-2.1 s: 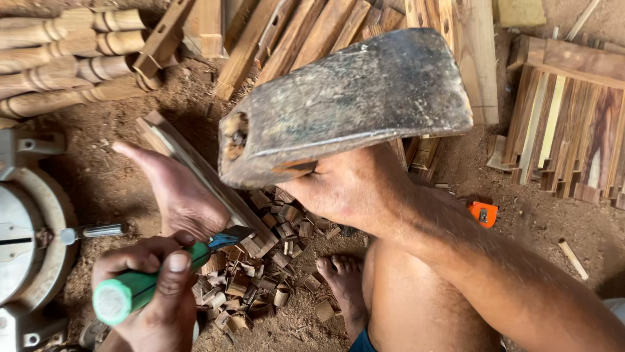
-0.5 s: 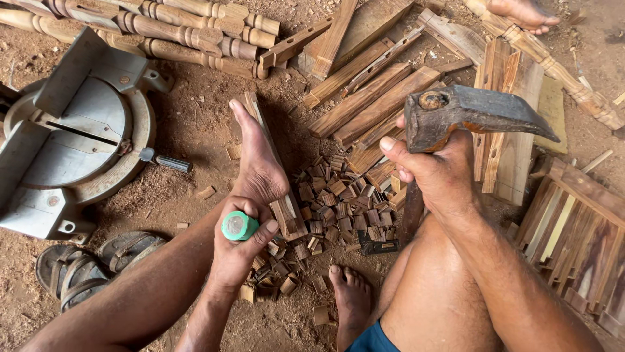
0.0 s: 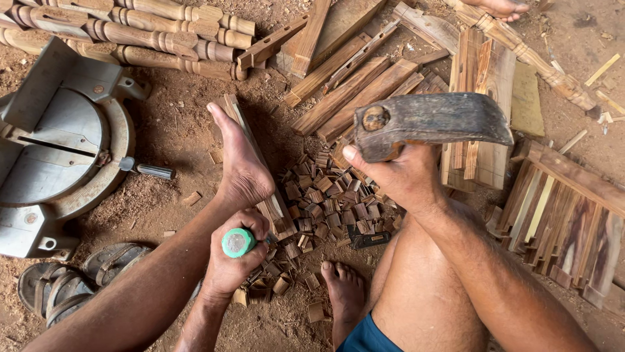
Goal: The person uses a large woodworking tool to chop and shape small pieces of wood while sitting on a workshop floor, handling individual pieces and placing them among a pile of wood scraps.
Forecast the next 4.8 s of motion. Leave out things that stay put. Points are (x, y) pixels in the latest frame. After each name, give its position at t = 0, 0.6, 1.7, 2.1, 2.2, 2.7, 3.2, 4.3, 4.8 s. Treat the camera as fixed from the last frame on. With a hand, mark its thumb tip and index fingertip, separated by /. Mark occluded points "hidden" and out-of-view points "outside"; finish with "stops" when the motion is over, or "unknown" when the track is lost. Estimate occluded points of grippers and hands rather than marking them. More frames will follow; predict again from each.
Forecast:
steel adze with dark handle: (425, 123) (407, 144) (338, 223) (339, 227) (354, 222) (374, 214) (385, 180) (309, 208) (389, 186)
green-handled chisel: (242, 242) (250, 250) (260, 237) (256, 231) (261, 226) (240, 238) (242, 243) (263, 215) (237, 233)
left hand: (264, 249)/(257, 237) (273, 259)/(265, 248) (286, 246)/(290, 229) (290, 243)/(287, 216) (289, 241)/(287, 219) (268, 244)/(259, 233) (268, 251)/(258, 240) (297, 234)/(294, 218) (265, 239)/(258, 230)
right hand: (350, 151)/(365, 128) (338, 169)/(345, 147) (310, 218)/(306, 203) (310, 220)/(306, 206) (312, 215)/(309, 203) (315, 199)/(327, 187) (320, 193)/(322, 175) (310, 209)/(317, 197) (333, 196)/(339, 182)

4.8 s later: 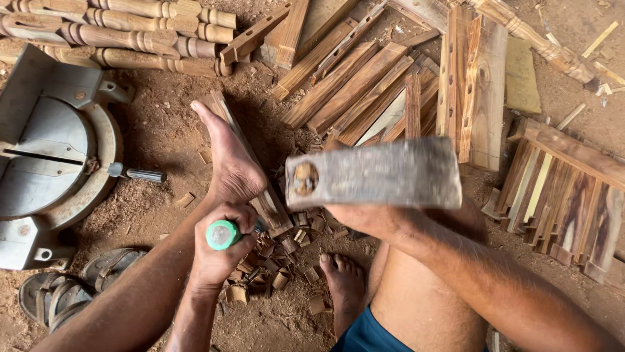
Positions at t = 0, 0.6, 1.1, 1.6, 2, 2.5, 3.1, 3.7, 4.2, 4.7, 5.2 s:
steel adze with dark handle: (371, 176) (373, 154) (322, 193) (281, 226) (280, 198) (294, 201) (349, 208) (368, 141) (352, 151) (373, 207) (346, 229)
green-handled chisel: (226, 234) (237, 242) (248, 241) hidden hidden hidden (249, 223) (235, 239) (244, 242) hidden hidden
left hand: (255, 238)/(246, 229) (263, 249)/(253, 240) (269, 247)/(264, 238) (285, 241)/(283, 214) (291, 230)/(288, 209) (289, 226)/(290, 202) (272, 236)/(271, 227) (264, 244)/(253, 235) (272, 250)/(263, 241) (282, 248)/(278, 223) (283, 251)/(278, 211)

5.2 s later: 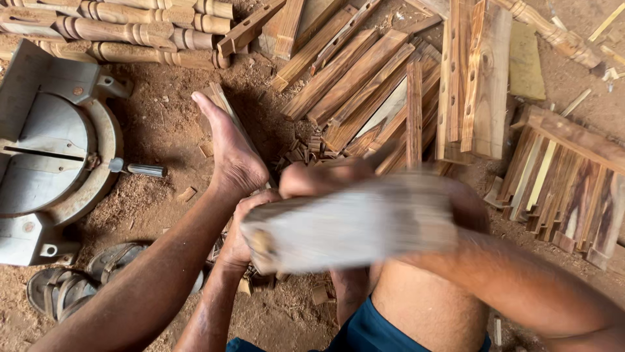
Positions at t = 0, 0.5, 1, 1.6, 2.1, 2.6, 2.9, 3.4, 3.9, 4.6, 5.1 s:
steel adze with dark handle: (347, 223) (283, 208) (348, 155) (349, 157) (338, 162) (290, 210) (358, 215) (287, 205) (350, 171) (366, 139) (357, 145)
left hand: (283, 244)/(278, 205) (288, 231)/(285, 211) (266, 236)/(259, 228) (269, 240)/(258, 233) (268, 239)/(259, 230) (286, 227)/(282, 207) (282, 219)/(280, 202) (284, 217)/(288, 209) (267, 230)/(258, 219) (267, 238)/(257, 231) (266, 239)/(257, 230)
right hand: (296, 208)/(295, 191) (300, 208)/(299, 189) (309, 186)/(313, 172) (310, 185)/(310, 169) (304, 192)/(303, 175) (302, 205)/(305, 196) (297, 194)/(302, 194) (311, 200)/(305, 184) (307, 195)/(312, 174) (312, 190)/(311, 167) (305, 195)/(306, 172)

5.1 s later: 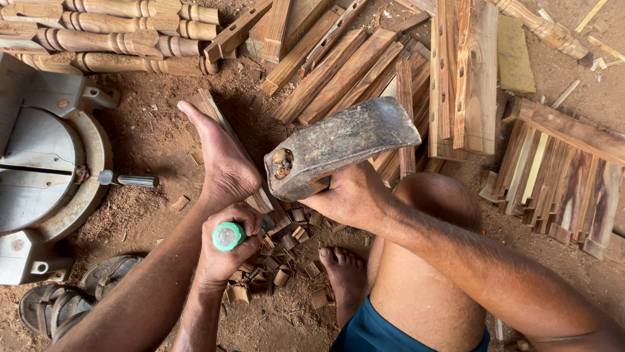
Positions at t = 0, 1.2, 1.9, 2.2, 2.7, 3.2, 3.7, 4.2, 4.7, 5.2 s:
steel adze with dark handle: (342, 143) (270, 229) (292, 206) (347, 209) (269, 204) (292, 208) (325, 197) (276, 194) (324, 178) (408, 131)
green-handled chisel: (229, 236) (234, 233) hidden hidden hidden hidden hidden hidden (205, 211) (258, 211)
left hand: (259, 242)/(249, 233) (275, 238)/(269, 220) (282, 229)/(279, 209) (268, 210)/(274, 203) (287, 221)/(282, 200) (289, 217)/(284, 200) (290, 217)/(285, 200) (292, 213)/(289, 204) (228, 217)/(222, 202) (274, 223)/(269, 202)
right hand: (293, 196)/(292, 173) (278, 229)/(284, 203) (291, 200)/(295, 196) (288, 198)/(289, 193) (291, 199)/(290, 192) (289, 201)/(285, 192) (294, 183)/(299, 170) (300, 190)/(295, 183) (290, 160)/(304, 145) (322, 151)/(334, 135)

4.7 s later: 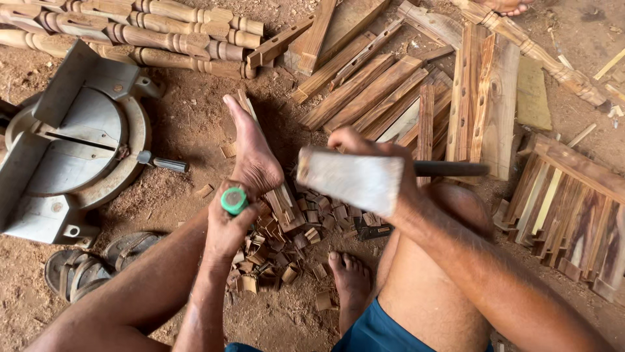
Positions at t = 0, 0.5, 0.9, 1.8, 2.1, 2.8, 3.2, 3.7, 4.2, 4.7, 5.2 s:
steel adze with dark handle: (353, 180) (438, 142) (377, 178) (314, 217) (303, 215) (353, 168) (409, 169) (462, 169) (456, 187) (463, 191) (475, 185)
green-handled chisel: (234, 200) (283, 206) (283, 207) (278, 212) (276, 214) (260, 211) (327, 205) (316, 209) (302, 217) (301, 219) (315, 217)
left hand: (254, 209)/(251, 195) (296, 220)/(295, 199) (298, 217)/(298, 206) (299, 218)/(296, 214) (298, 218)/(296, 214) (282, 218)/(278, 209) (212, 110)/(229, 110) (184, 110)/(216, 106) (173, 115)/(212, 111) (174, 115)/(214, 111) (322, 212)/(315, 198)
right hand: (324, 160)/(339, 148) (356, 153)/(369, 140) (316, 184)/(325, 159) (296, 215)/(306, 204) (305, 210)/(315, 194) (331, 167)/(331, 157) (347, 182)/(349, 157) (402, 188)/(420, 160) (445, 194)/(434, 175) (456, 199)/(440, 174) (450, 193)/(436, 176)

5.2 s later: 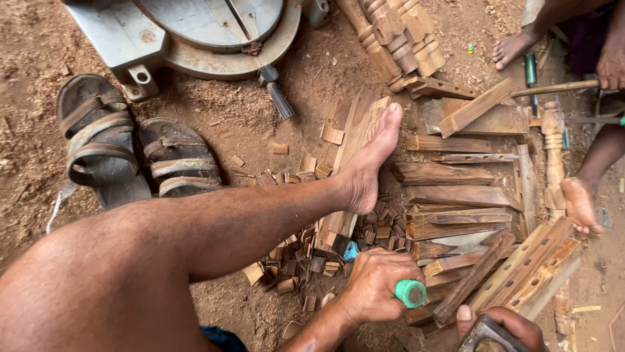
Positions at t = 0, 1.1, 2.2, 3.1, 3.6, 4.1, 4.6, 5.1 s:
steel adze with dark handle: (493, 339) (482, 334) (526, 327) (485, 341) (460, 331) (461, 324) outside outside
green-handled chisel: (400, 286) (402, 286) (418, 290) (406, 289) (395, 286) (388, 269) (343, 215) (386, 237)
left hand: (412, 289)/(416, 272) (414, 290)/(417, 281) (389, 109)/(375, 114) (418, 298)/(422, 287) (412, 296)/(416, 288) (401, 279)/(400, 272) (366, 226)/(366, 219) (411, 242)/(401, 233)
right hand: (466, 327)/(461, 303) (445, 315)/(459, 290) (467, 301)/(480, 290) (452, 308)/(464, 301) (436, 305)/(448, 301) (422, 294)/(437, 291) (540, 282)/(562, 294) (585, 299)/(599, 303)

